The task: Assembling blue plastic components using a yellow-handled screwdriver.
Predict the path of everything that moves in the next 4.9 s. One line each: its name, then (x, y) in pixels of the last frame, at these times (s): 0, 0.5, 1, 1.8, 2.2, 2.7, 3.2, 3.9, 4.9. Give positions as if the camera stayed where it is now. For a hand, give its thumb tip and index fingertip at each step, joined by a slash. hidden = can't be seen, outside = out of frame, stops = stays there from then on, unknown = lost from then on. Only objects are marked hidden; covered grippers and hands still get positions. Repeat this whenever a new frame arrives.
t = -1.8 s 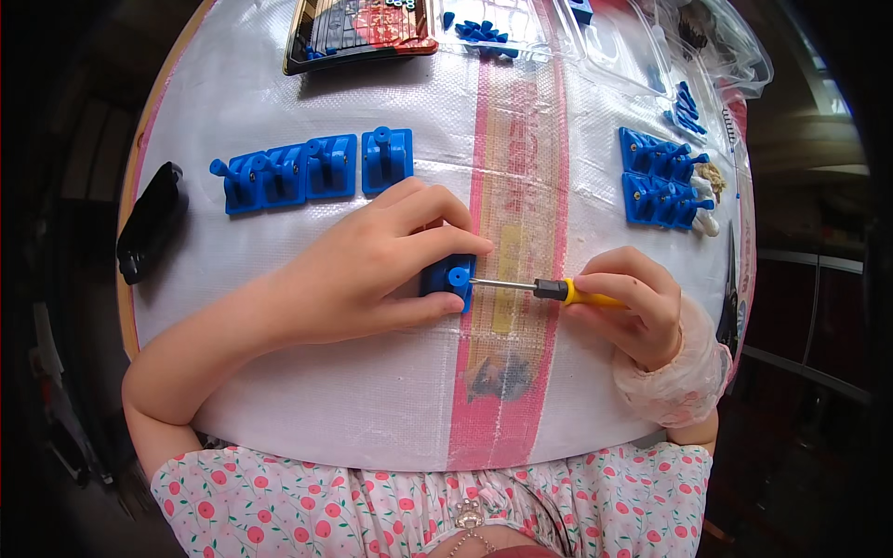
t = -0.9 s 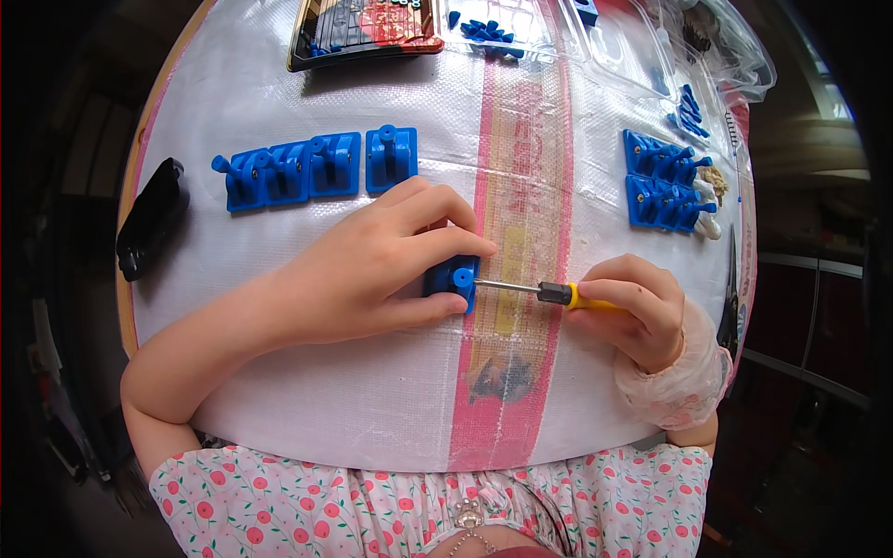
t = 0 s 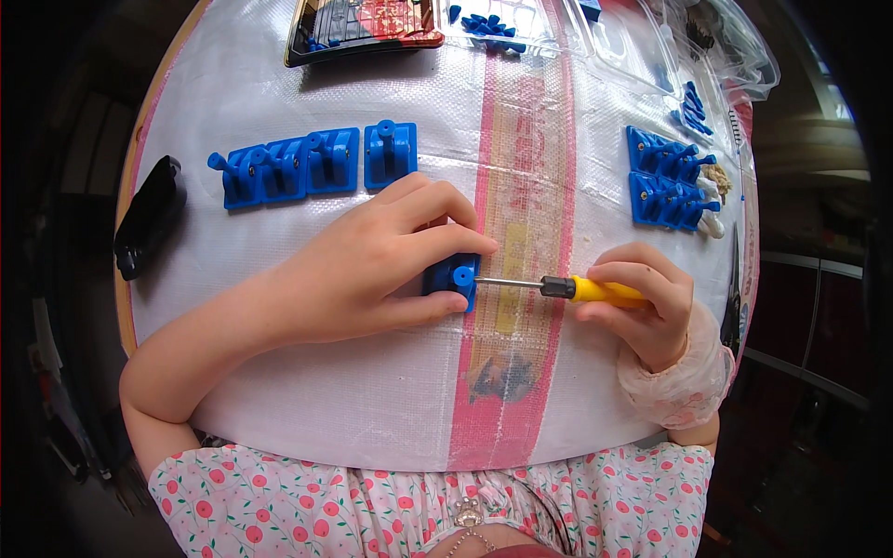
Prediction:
right hand: (576, 317)/(594, 277) (580, 306)/(588, 273) (589, 296)/(586, 273) (587, 303)/(583, 276) (590, 307)/(584, 290) (592, 287)/(596, 261) (587, 315)/(597, 273) (587, 295)/(585, 261) (589, 302)/(587, 264)

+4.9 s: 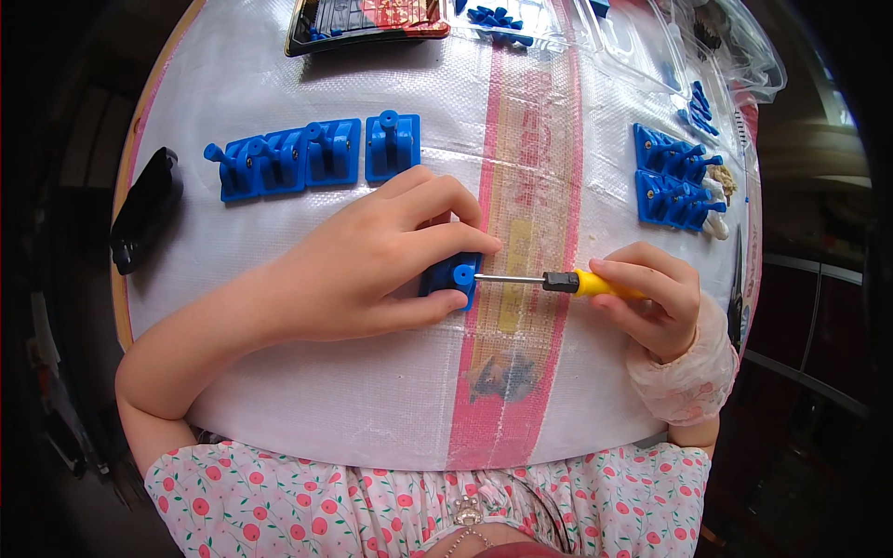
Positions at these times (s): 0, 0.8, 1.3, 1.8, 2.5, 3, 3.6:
right hand: (592, 301)/(591, 262) (589, 304)/(599, 270) (588, 318)/(602, 271) (585, 313)/(597, 271) (597, 306)/(592, 281) (599, 305)/(598, 283) (593, 301)/(595, 289)

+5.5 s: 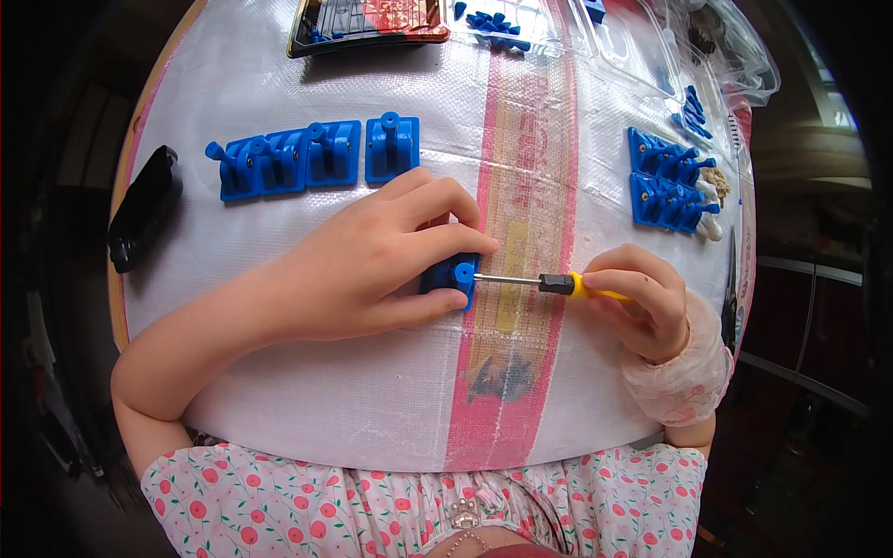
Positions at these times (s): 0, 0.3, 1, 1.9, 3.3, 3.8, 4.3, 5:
right hand: (588, 301)/(586, 280) (588, 301)/(586, 280) (588, 302)/(586, 278) (586, 300)/(588, 283) (587, 307)/(595, 283) (582, 305)/(592, 285) (585, 310)/(594, 288) (581, 307)/(601, 294)

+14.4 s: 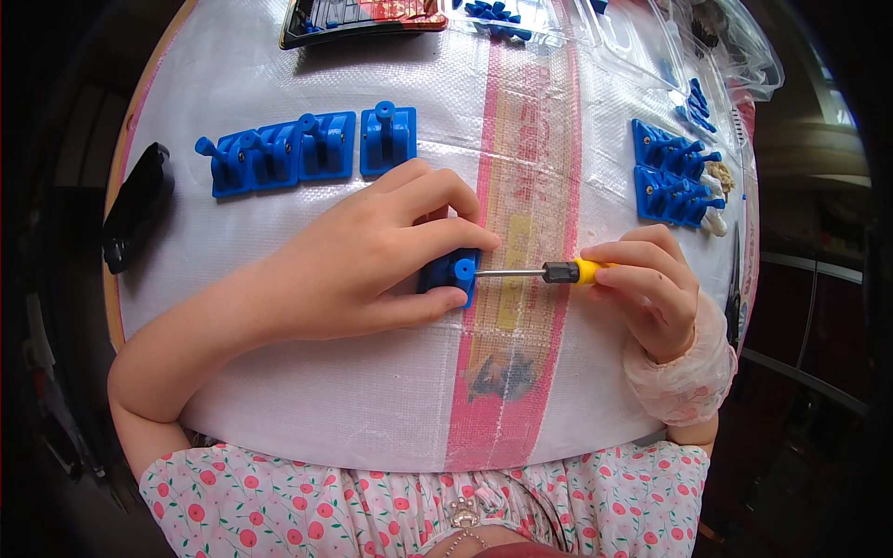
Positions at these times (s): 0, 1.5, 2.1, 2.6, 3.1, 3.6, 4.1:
yellow-handled screwdriver: (562, 272) (564, 274) (560, 275) (560, 277) (560, 285) stops
right hand: (588, 294)/(598, 270) (589, 294)/(596, 270) (586, 294)/(594, 270) (586, 297)/(595, 274) (585, 307)/(589, 281) (578, 311)/(577, 271) (579, 314)/(576, 267)

